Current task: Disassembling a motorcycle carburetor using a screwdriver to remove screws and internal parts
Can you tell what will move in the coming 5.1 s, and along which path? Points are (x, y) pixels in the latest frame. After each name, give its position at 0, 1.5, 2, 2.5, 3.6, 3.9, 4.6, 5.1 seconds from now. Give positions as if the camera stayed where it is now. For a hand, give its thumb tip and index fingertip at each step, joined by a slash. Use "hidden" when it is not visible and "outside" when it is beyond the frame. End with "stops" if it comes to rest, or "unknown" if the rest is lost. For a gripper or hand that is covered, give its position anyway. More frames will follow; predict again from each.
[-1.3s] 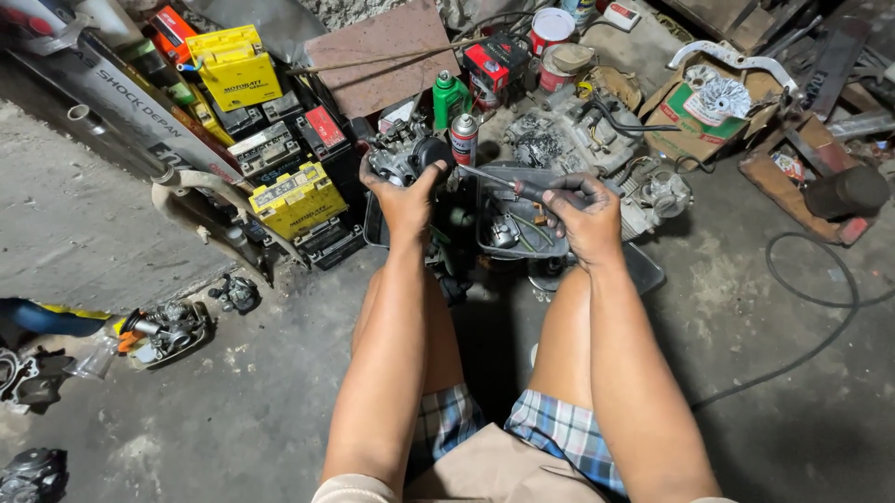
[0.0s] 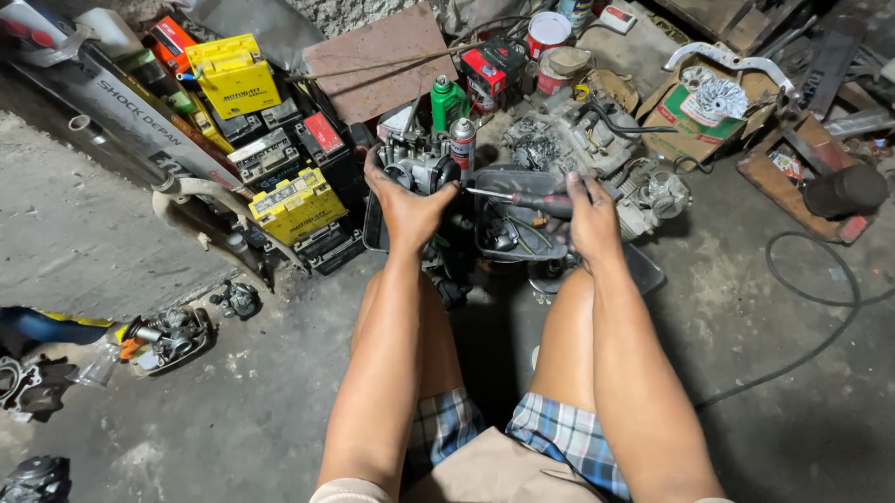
left hand: (451, 187)/(373, 148) (467, 195)/(386, 177) (466, 192)/(384, 180) (458, 184)/(379, 178) stops
right hand: (565, 175)/(556, 188) (566, 182)/(579, 182) (582, 174)/(578, 182) (583, 169)/(580, 178) (567, 183)/(577, 181) (576, 186)/(574, 186) (584, 174)/(583, 176) (581, 178)/(571, 188)

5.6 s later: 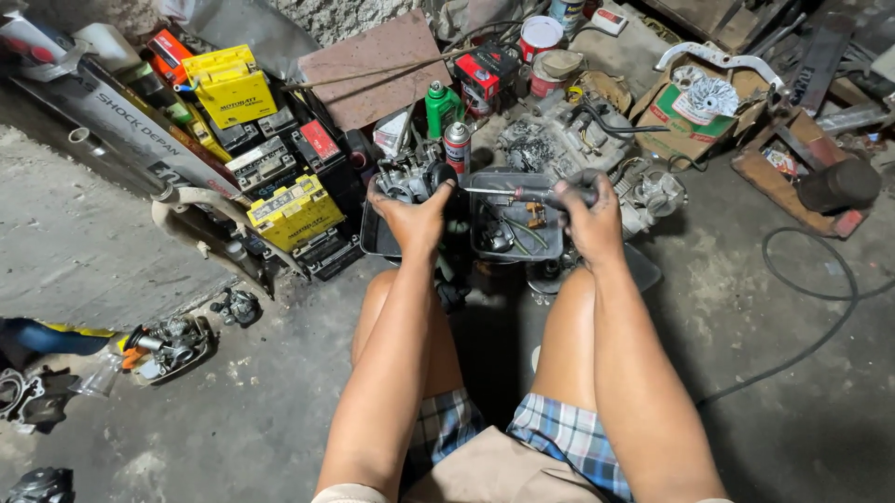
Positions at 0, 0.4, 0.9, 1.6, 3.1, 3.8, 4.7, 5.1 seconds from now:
right hand: (557, 184)/(568, 183) (575, 176)/(571, 186) (545, 194)/(567, 176) (573, 178)/(573, 181) (551, 189)/(565, 181) (577, 177)/(576, 184) (567, 181)/(581, 173) (573, 183)/(585, 171)

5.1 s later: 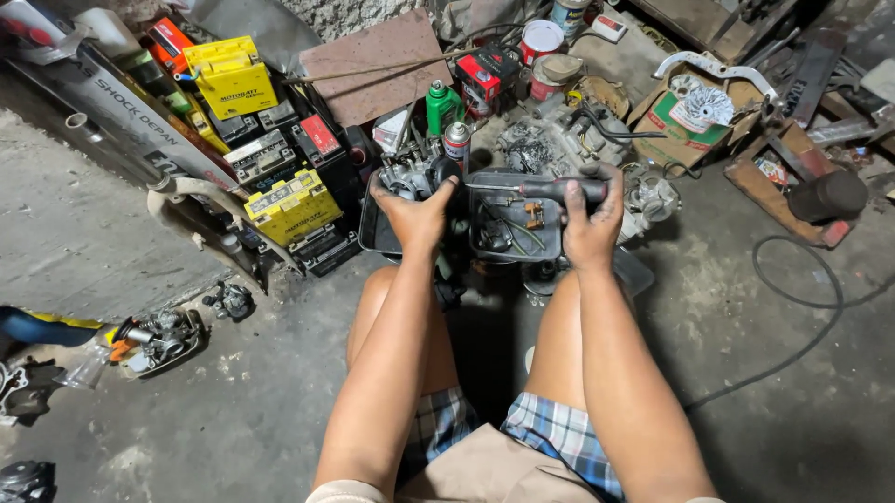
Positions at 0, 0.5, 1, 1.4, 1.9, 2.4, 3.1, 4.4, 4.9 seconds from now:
dark-handled screwdriver: (530, 189) (530, 189) (530, 189) (529, 189) (527, 187) (524, 187) (482, 208) hidden hidden
round black carburetor cap: (446, 173) (446, 174) (446, 173) (442, 171) (439, 170) (432, 170) (418, 167) stops
left hand: (456, 182)/(378, 173) (453, 184)/(375, 170) (455, 183)/(375, 169) (451, 184)/(372, 169) (450, 181)/(370, 170) (445, 173)/(371, 173) (427, 158)/(383, 179) (416, 159)/(376, 179) (418, 159)/(378, 181)
right hand: (574, 182)/(586, 171) (565, 188)/(575, 177) (574, 180)/(581, 178) (576, 178)/(578, 177) (555, 189)/(576, 173) (563, 184)/(567, 183) (478, 236)/(491, 215) (469, 244)/(460, 235) (458, 237)/(462, 223)

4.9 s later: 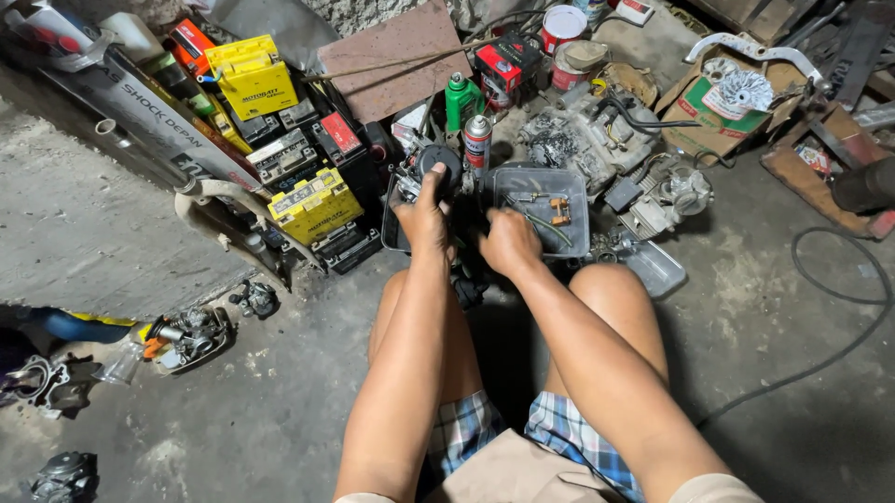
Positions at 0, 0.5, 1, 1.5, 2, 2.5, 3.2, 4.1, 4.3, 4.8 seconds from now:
metal carburetor body: (420, 176) (445, 184) (458, 185) (466, 184) (481, 184) (503, 183) (498, 188) (509, 180) (509, 181) (496, 183)
round black carburetor cap: (439, 163) (472, 173) (485, 175) (494, 177) (503, 178) (522, 176) (515, 177) (524, 171) (525, 172) (513, 173)
left hand: (445, 159)/(403, 181) (479, 172)/(424, 183) (497, 172)/(447, 179) (504, 175)/(455, 184) (517, 167)/(471, 179) (529, 166)/(492, 177) (518, 172)/(503, 189) (528, 161)/(507, 175) (531, 161)/(507, 174) (519, 163)/(484, 177)
right hand: (484, 237)/(488, 222) (498, 187)/(503, 176) (509, 189)/(511, 178) (518, 195)/(523, 178) (533, 188)/(535, 177) (557, 182)/(557, 174) (540, 193)/(549, 173) (557, 178)/(558, 169) (551, 180)/(557, 169) (540, 184)/(544, 172)

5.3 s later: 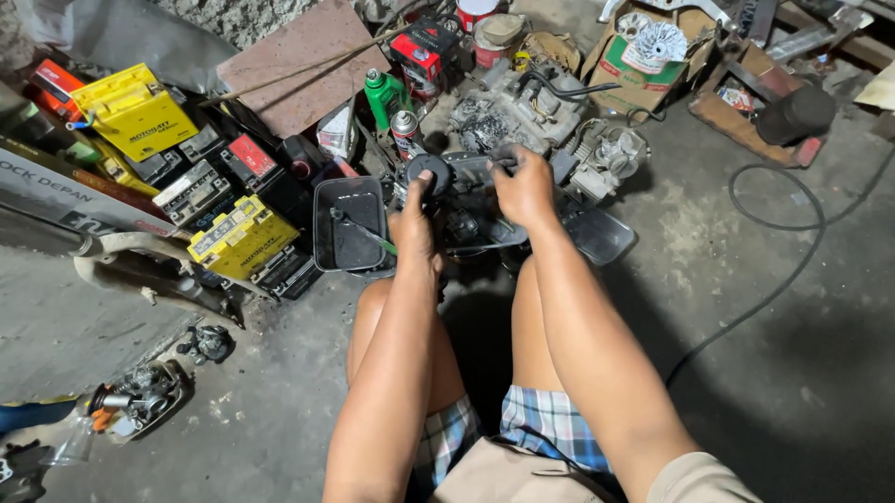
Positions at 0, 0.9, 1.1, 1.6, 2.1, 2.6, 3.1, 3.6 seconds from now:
round black carburetor cap: (428, 175) (439, 176) (442, 173) (466, 164) (489, 146) hidden hidden hidden
left hand: (432, 168)/(419, 184) (444, 168)/(419, 187) (431, 166)/(409, 187) (433, 166)/(407, 189) (418, 170)/(403, 189) (404, 170)/(390, 196) (404, 162)/(392, 188) (418, 175)/(408, 180)
right hand: (491, 168)/(492, 160) (438, 213)/(445, 154) (442, 205)/(451, 153) (461, 179)/(470, 147) (507, 142)/(503, 141) (471, 184)/(478, 189) (456, 156)/(456, 152) (445, 175)/(448, 156)

